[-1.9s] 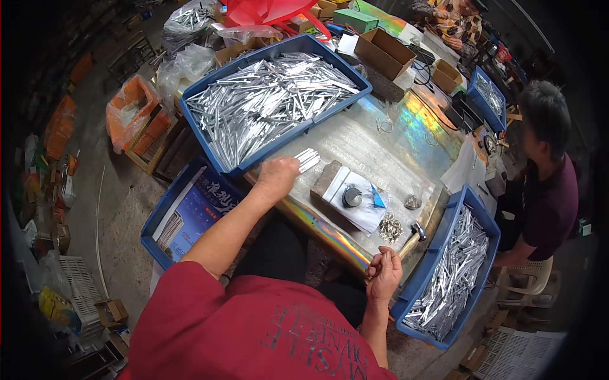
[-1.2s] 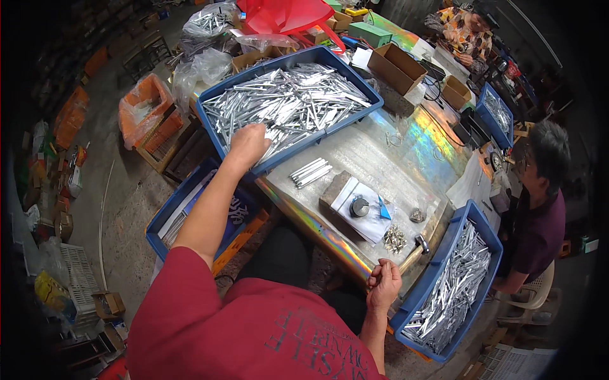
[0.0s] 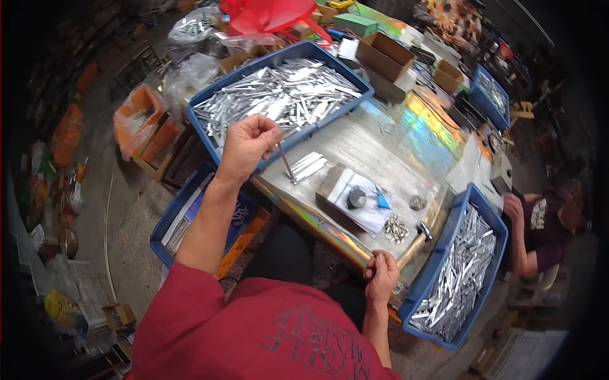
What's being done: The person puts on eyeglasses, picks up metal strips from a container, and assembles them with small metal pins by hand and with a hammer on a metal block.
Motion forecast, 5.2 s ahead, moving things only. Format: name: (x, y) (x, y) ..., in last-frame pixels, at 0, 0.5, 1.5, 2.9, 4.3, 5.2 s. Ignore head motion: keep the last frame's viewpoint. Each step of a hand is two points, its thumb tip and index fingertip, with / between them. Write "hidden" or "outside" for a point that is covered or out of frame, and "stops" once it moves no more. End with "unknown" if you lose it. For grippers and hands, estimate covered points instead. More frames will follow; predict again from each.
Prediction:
silver metal strip: (285, 160) (348, 237) (351, 235) (352, 225) (350, 230) (356, 227)
left hand: (281, 130)/(278, 131) (352, 212)/(348, 212) (355, 244)/(351, 250) (357, 234)/(357, 239) (355, 237)/(355, 242) (362, 232)/(360, 238)
right hand: (382, 253)/(376, 252) (354, 252)/(342, 258) (389, 240)/(390, 240) (386, 234)/(390, 232) (391, 247)/(391, 246) (369, 255)/(373, 245)

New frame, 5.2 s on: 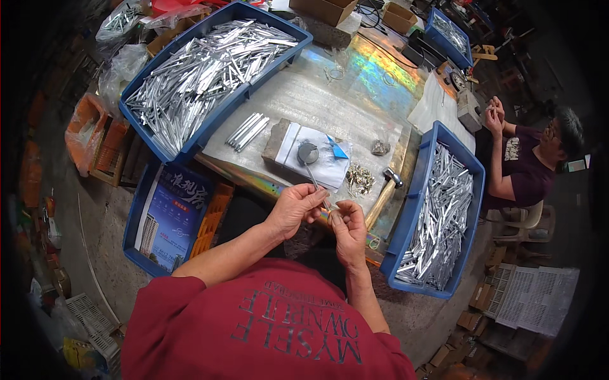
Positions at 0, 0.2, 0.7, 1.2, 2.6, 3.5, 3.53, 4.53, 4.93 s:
silver metal strip: (316, 186) (316, 187) (317, 188) (314, 191) (292, 131) (312, 144) (313, 145) (317, 164) (319, 165)
left hand: (323, 191)/(323, 198) (324, 193)/(324, 199) (324, 197)/(326, 201) (325, 199)/(329, 198) (304, 138)/(307, 144) (314, 148)/(312, 144) (315, 149)/(313, 144) (316, 154)/(314, 148) (318, 157)/(317, 150)
right hand: (336, 214)/(338, 203) (334, 213)/(339, 201) (332, 213)/(340, 203) (336, 206)/(346, 201) (338, 205)/(332, 199) (342, 204)/(336, 198) (343, 203)/(337, 197) (327, 188)/(335, 169) (378, 205)/(395, 196)

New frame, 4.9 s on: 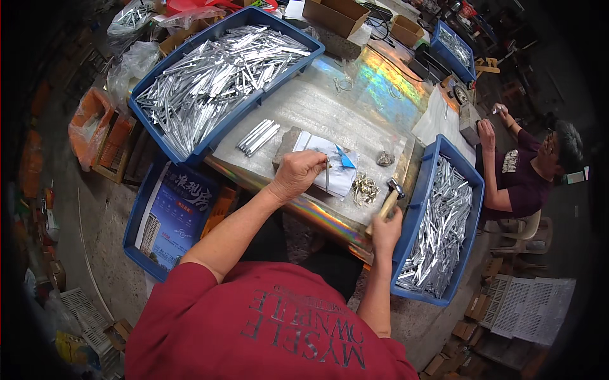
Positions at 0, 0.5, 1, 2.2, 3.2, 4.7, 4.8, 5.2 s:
wooden-handled hammer: (387, 204) (358, 187) (397, 171) (388, 207) stops
left hand: (326, 165)/(326, 159) (327, 163)/(325, 160) (327, 165)/(326, 161) (325, 159)/(325, 154) (333, 223)/(331, 215) (257, 142)/(250, 142) (256, 142)/(250, 141) (226, 120)/(224, 118)
right hand: (381, 214)/(397, 206) (361, 217)/(373, 188) (391, 208)/(409, 176) (387, 213)/(387, 204) (334, 223)/(338, 216) unknown

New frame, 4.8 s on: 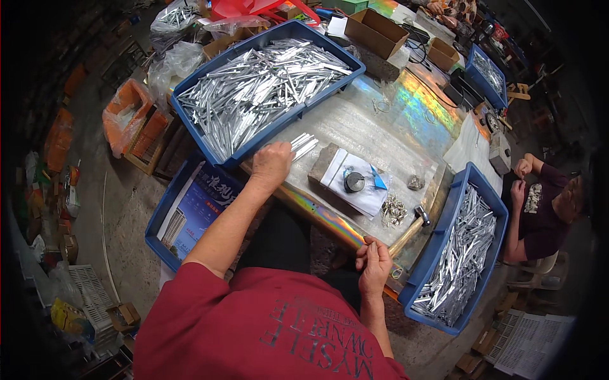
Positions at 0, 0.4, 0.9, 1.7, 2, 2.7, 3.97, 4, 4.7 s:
silver metal strip: hidden hidden hidden (338, 211) (352, 229) (347, 220) (350, 211) stops
left hand: (293, 154)/(286, 152) (267, 130)/(264, 127) (246, 125)/(244, 124) (337, 190)/(336, 191) (354, 217)/(356, 217) (352, 231)/(350, 237) (355, 219)/(355, 224) (356, 220)/(355, 225) (356, 224)/(356, 228)
right hand: (374, 243)/(367, 238) (374, 243)/(365, 240) (374, 244)/(365, 242) (352, 238)/(342, 236) (357, 242)/(347, 247) (385, 230)/(388, 229) (362, 239)/(367, 226) stops

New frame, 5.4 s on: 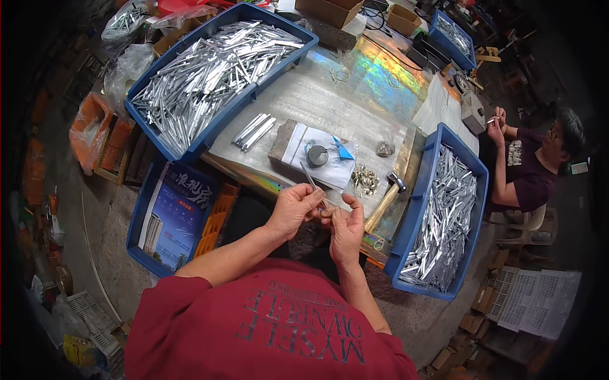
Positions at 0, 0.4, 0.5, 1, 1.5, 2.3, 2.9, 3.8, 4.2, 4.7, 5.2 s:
wooden-handled hammer: (385, 201) (385, 201) (385, 201) (385, 201) (385, 201) (385, 201) (392, 203) (371, 169) (363, 176) (392, 196) (390, 196)
silver metal strip: (313, 184) (300, 138) (306, 135) (312, 140) (331, 151) (325, 166) (330, 169) (333, 170) (330, 168) (328, 166) (313, 154)
left hand: (321, 191)/(321, 198) (312, 147)/(314, 156) (316, 143)/(317, 149) (319, 147)/(318, 148) (330, 157)/(326, 153) (327, 157)/(324, 152) (328, 159)/(325, 153) (327, 160)/(325, 157) unknown
right hand: (336, 207)/(344, 195) (338, 213)/(342, 202) (339, 213)/(341, 204) (338, 215)/(339, 206) (344, 162)/(347, 150) (326, 187)/(330, 170) (386, 207)/(388, 200) (374, 199)/(386, 166) (365, 206)/(372, 175) (386, 202)/(392, 189) (385, 209)/(395, 200)

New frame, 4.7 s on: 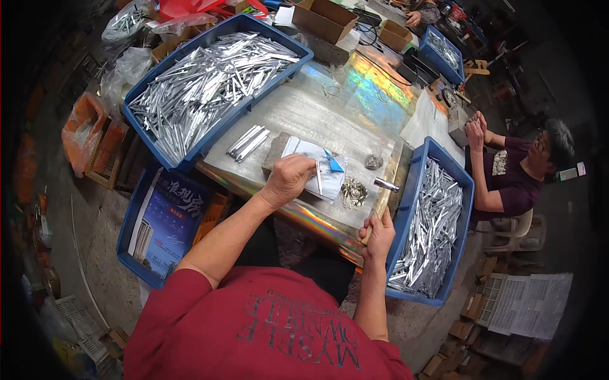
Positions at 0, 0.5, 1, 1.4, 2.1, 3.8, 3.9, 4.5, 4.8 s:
silver metal strip: (319, 178) (305, 166) (313, 199) (320, 226) hidden hidden hidden hidden hidden
silver metal strip: hidden hidden hidden hidden hidden (264, 177) (272, 182) (308, 211) (310, 208)
left hand: (318, 170)/(315, 166) (307, 164)/(307, 163) (315, 224)/(316, 219) (315, 229)/(311, 223) (253, 160)/(247, 160) (258, 150)/(261, 143) (266, 158)/(269, 152) (307, 198)/(311, 196) (314, 210)/(317, 210)
right hand: (374, 213)/(380, 200) (373, 219)/(383, 211) (317, 229)/(323, 219) (329, 223)/(327, 221) (334, 224)/(328, 219) (322, 226)/(315, 223) (320, 225)/(313, 223) (316, 228)/(310, 232) (316, 227)/(312, 230)

